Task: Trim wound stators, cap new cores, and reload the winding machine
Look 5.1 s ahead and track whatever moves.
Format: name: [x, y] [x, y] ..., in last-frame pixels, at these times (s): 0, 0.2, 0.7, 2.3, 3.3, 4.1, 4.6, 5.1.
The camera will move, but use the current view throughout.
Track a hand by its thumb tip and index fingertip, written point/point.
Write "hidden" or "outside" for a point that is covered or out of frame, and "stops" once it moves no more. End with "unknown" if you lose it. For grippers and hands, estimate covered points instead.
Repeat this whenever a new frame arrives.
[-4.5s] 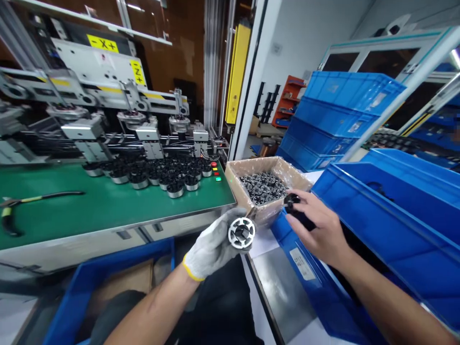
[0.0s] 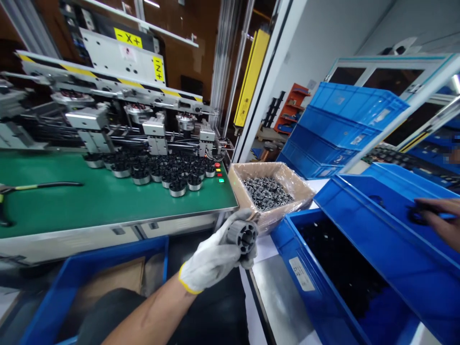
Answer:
silver slotted stator core: [241, 236] [269, 257] [253, 245] [251, 246] [293, 239] [270, 260] [266, 253] [258, 253]
black plastic stator end cap: hidden hidden hidden hidden [285, 238] [271, 249] [267, 242] [259, 243]
black plastic stator end cap: [419, 214] [303, 235] [268, 247] [262, 250] hidden hidden hidden hidden
left hand: [241, 253]/[249, 215] [275, 277]/[279, 243] [274, 272]/[263, 224] [264, 262]/[260, 226] unknown
right hand: [393, 207]/[391, 205] [317, 226]/[309, 214] [280, 262]/[272, 261] [270, 273]/[274, 234] [293, 249]/[296, 224] [278, 264]/[280, 245] [275, 260]/[276, 239] [270, 259]/[267, 233]

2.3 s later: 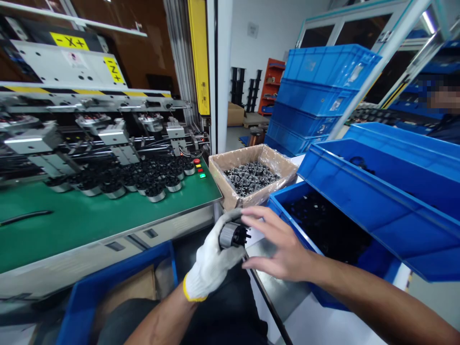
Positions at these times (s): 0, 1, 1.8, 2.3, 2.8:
silver slotted stator core: [229, 235] [264, 219] [244, 245] [242, 238] [237, 239]
black plastic stator end cap: hidden [256, 220] [244, 234] [242, 227] [238, 230]
right hand: [244, 256]/[242, 218] [268, 229]/[262, 204] [255, 246]/[249, 228] [252, 243]/[247, 223] [252, 243]/[241, 219]

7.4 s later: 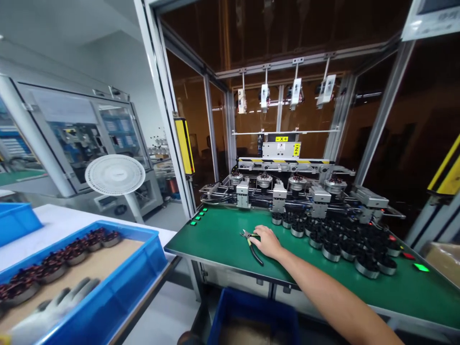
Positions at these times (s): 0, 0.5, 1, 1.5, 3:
right hand: [249, 238]/[251, 235] [253, 235]/[256, 237] [261, 237]/[264, 238] stops

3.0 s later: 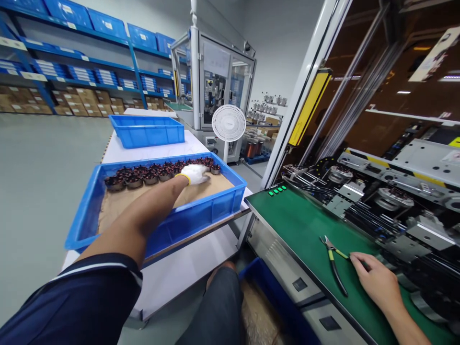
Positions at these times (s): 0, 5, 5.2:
green and black cutting pliers: [336, 260] [348, 259] [372, 258]
right hand: [353, 257]/[350, 260] [352, 268]/[342, 257] [384, 250]/[354, 257]

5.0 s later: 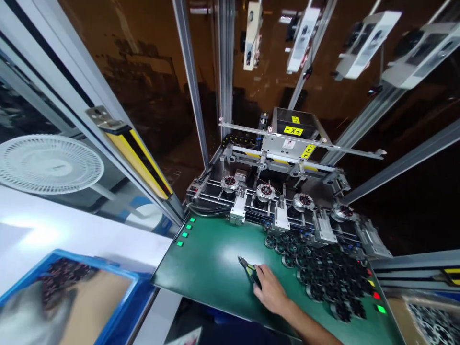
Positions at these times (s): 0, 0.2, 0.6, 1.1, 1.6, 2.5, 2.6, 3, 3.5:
green and black cutting pliers: [252, 273] [259, 277] [248, 191] [237, 180] [237, 179] [237, 179] [236, 179] [233, 176] [279, 185]
right hand: [253, 286]/[249, 270] [263, 267]/[252, 279] [248, 190]/[243, 190] [236, 175]/[234, 179] [235, 175]/[233, 177] [235, 175]/[233, 178] [235, 175]/[233, 179] [232, 174]/[233, 177] [278, 181]/[278, 187]

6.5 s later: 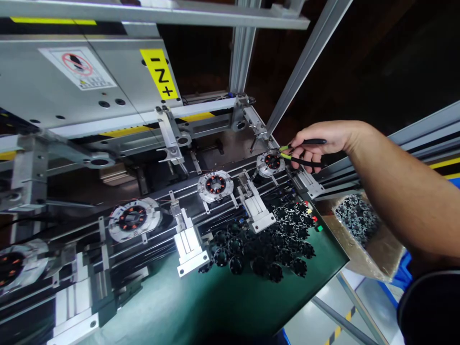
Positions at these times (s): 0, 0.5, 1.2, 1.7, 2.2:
green and black cutting pliers: [295, 153] [314, 188] [219, 308] stops
right hand: [291, 142]/[289, 162] [308, 195]/[289, 193] [229, 314]/[220, 302] stops

